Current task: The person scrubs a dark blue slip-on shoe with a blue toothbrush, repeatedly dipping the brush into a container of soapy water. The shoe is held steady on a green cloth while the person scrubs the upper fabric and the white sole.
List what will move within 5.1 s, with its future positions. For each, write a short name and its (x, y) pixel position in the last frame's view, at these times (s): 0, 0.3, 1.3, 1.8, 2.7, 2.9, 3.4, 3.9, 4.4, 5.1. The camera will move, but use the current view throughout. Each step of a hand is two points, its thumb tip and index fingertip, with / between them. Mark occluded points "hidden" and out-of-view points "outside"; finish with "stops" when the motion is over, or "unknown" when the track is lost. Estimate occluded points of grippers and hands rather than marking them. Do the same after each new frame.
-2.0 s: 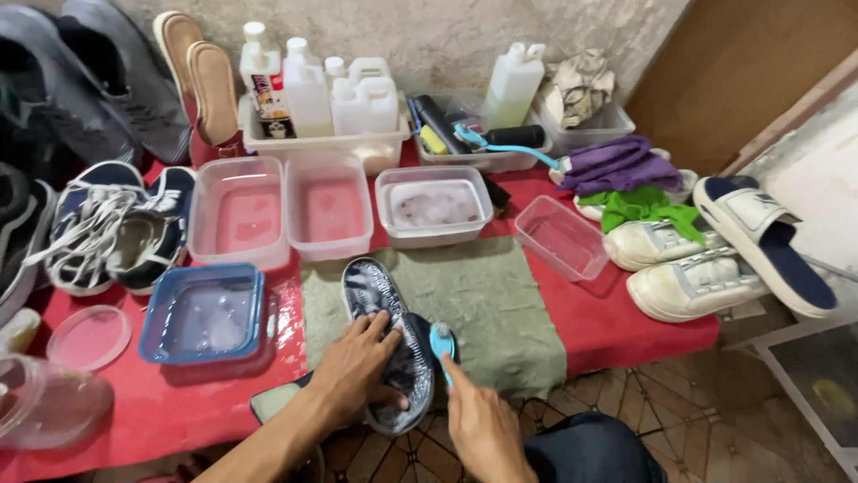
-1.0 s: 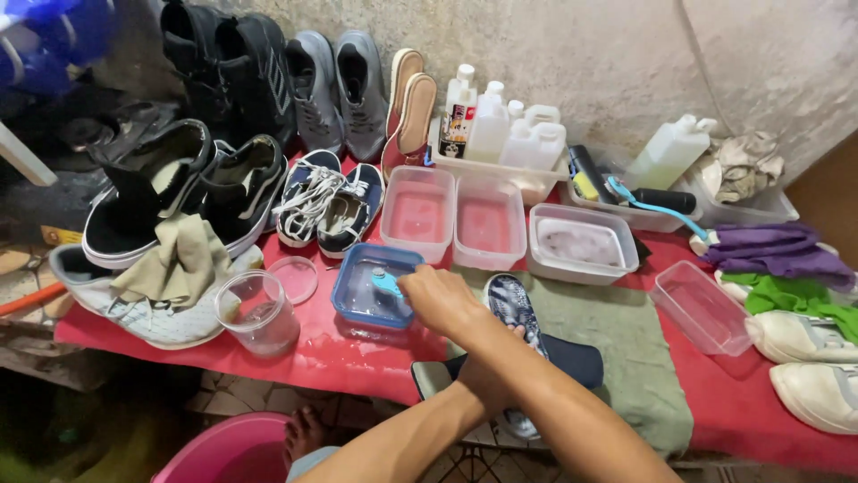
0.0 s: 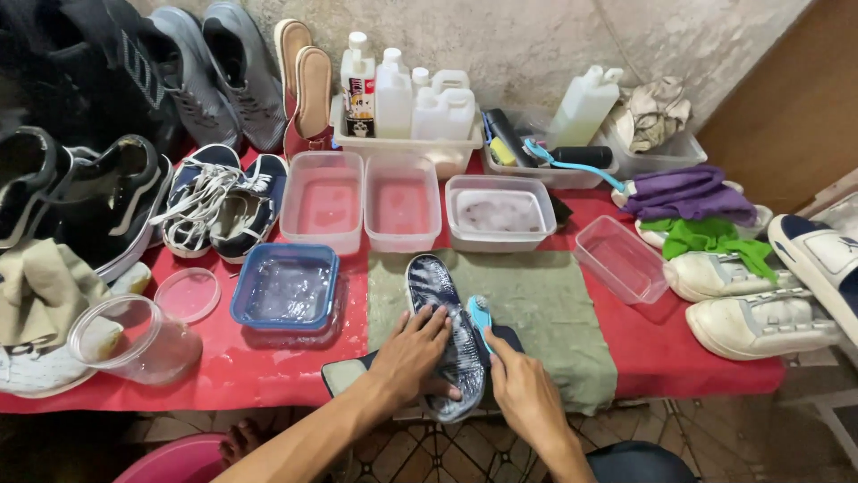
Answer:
light blue scrub brush: (483, 322) (493, 342) (505, 375) (503, 337) (506, 370) (501, 353) (501, 344) (501, 348) (535, 390) (547, 351)
dark blue slide sandal: (448, 338) (449, 340) (447, 337) (447, 341) (448, 339) (449, 336) (448, 337) (448, 339) (446, 336) (463, 323)
left hand: (458, 402)/(450, 317) (457, 406)/(447, 319) (456, 408)/(448, 319) (455, 405)/(448, 320) (458, 403)/(450, 319) (459, 396)/(450, 316) (457, 398)/(450, 318) (455, 406)/(452, 325) (396, 338)/(385, 332) (413, 360)/(414, 350)
right hand: (495, 364)/(486, 335) (505, 375)/(494, 350) (514, 420)/(507, 378) (512, 385)/(502, 351) (511, 414)/(506, 377) (508, 391)/(503, 360) (507, 386)/(501, 355) (510, 387)/(501, 362) (539, 421)/(526, 423) (510, 371)/(524, 383)

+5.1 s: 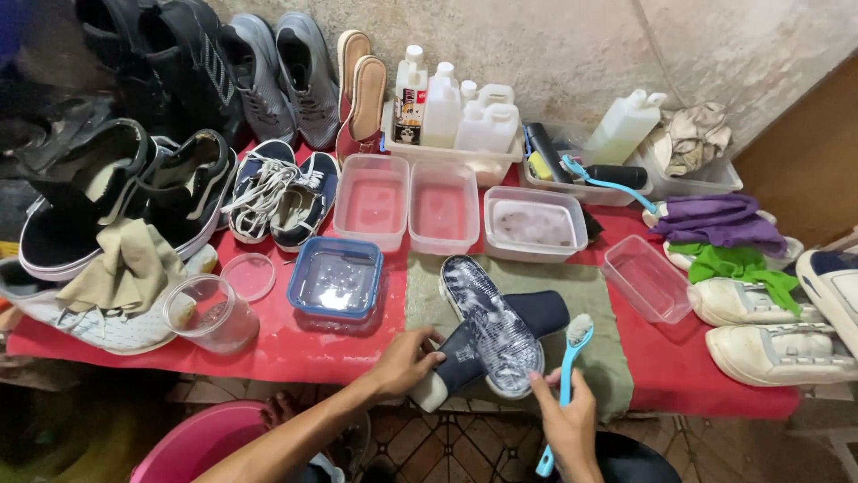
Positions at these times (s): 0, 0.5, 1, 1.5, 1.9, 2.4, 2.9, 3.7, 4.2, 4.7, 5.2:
light blue scrub brush: (570, 360) (529, 292) (443, 204) (436, 225) (528, 220) (526, 216) (549, 224) (333, 294) (457, 323) (469, 376) (477, 377)
left hand: (444, 356)/(444, 346) (463, 372)/(458, 351) (465, 381)/(461, 341) (461, 382)/(457, 345) (459, 384)/(458, 343) (458, 383)/(462, 342) (455, 384)/(459, 348) (457, 384)/(455, 354) (442, 389)/(443, 358) (442, 392)/(446, 351) (443, 386)/(441, 350)
right hand: (533, 374)/(545, 387) (538, 329)/(531, 303) (472, 221)/(472, 219) (459, 222)/(460, 224) (555, 226)/(547, 230) (547, 230)/(541, 232) (568, 244)/(562, 239) (365, 295)/(369, 303) (481, 364)/(470, 337) (499, 433)/(483, 389) (501, 438)/(486, 391)

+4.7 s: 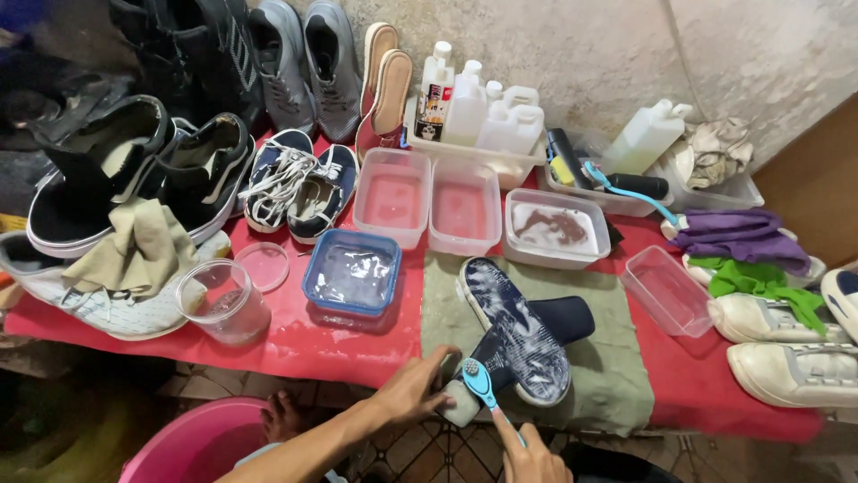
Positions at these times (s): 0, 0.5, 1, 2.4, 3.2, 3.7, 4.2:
light blue scrub brush: (483, 388) (490, 389) (496, 388) (494, 419) (362, 280) (493, 403) (487, 403)
left hand: (455, 402)/(461, 360) (459, 396)/(456, 359) (459, 399)/(459, 362) (455, 401)/(462, 364) (462, 400)/(437, 390) (455, 399)/(434, 381) (455, 399)/(434, 382)
right hand: (513, 449)/(497, 402) (514, 455)/(500, 404) (523, 446)/(507, 401) (519, 469)/(504, 433) (397, 299)/(398, 306) (522, 465)/(502, 421) (517, 450)/(495, 416)

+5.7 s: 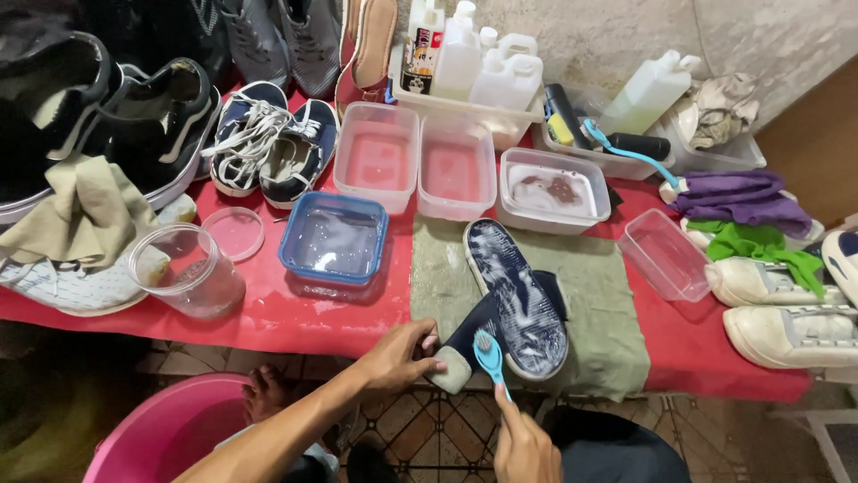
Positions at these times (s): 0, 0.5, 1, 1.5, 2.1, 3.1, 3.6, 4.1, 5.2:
light blue scrub brush: (492, 362) (471, 340) (373, 246) (383, 254) (481, 327) (485, 339) (490, 328) (506, 362) (492, 347)
left hand: (446, 366)/(423, 349) (446, 365)/(423, 349) (445, 365)/(428, 347) (443, 367)/(442, 336) (446, 367)/(453, 336) (449, 363)/(443, 332) (448, 365)/(443, 332) (448, 367)/(442, 336) (450, 358)/(446, 342)
right hand: (507, 414)/(495, 379) (486, 397)/(477, 363) (410, 282)/(400, 272) (413, 292)/(404, 281) (498, 396)/(488, 350) (495, 400)/(490, 356) (496, 391)/(491, 349) (510, 406)/(505, 368) (522, 379)/(507, 334)

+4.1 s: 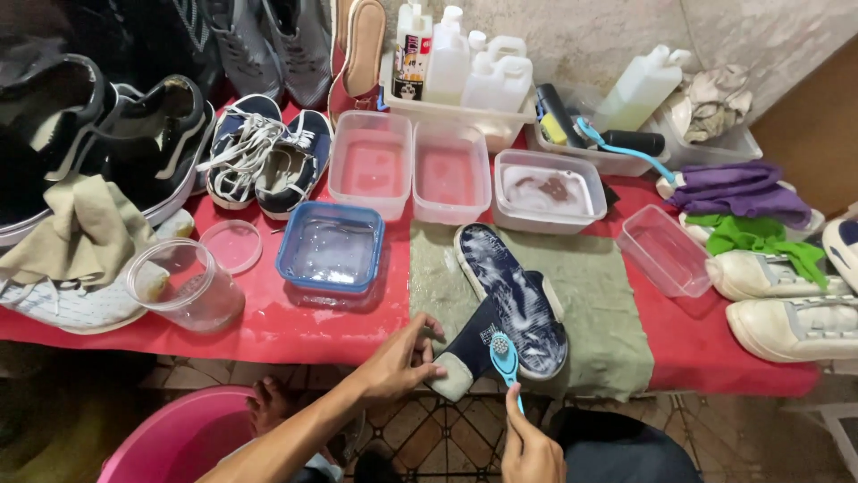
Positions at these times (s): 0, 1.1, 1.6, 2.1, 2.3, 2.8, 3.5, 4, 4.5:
light blue scrub brush: (507, 365) (492, 350) (494, 345) (486, 335) (489, 325) (487, 317) (439, 285) (332, 233) (365, 263)
right hand: (512, 409)/(507, 371) (523, 382)/(507, 337) (518, 358)/(503, 318) (545, 369)/(485, 330) (532, 357)/(488, 319) (528, 361)/(481, 319) (450, 311)/(436, 280) (363, 241)/(358, 250) (394, 283)/(368, 253)

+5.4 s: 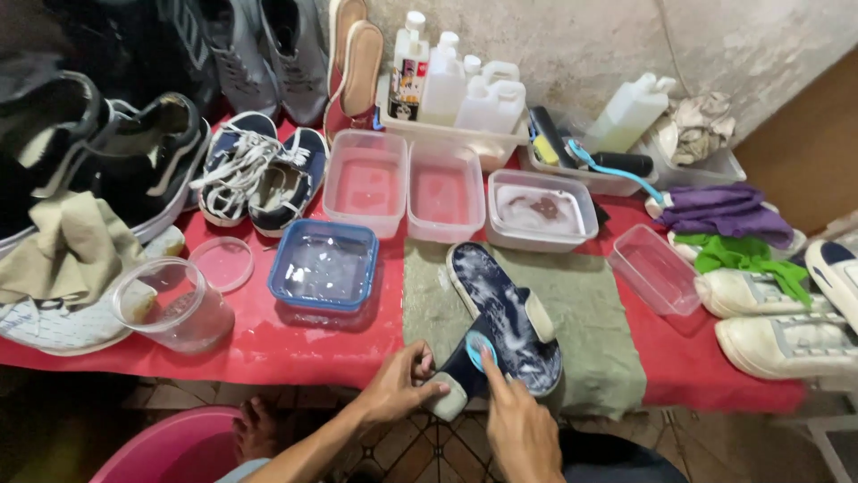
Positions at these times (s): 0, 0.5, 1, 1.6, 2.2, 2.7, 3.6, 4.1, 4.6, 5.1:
light blue scrub brush: (481, 352) (493, 336) (513, 374) (485, 331) (507, 362) (487, 329) (462, 380) (476, 365) (517, 359) (541, 211)
right hand: (498, 396)/(488, 348) (507, 384)/(499, 338) (522, 419)/(512, 363) (512, 386)/(490, 333) (518, 391)/(505, 350) (512, 387)/(493, 336) (489, 422)/(464, 371) (484, 408)/(478, 362) (513, 389)/(513, 344) (551, 225)/(553, 220)

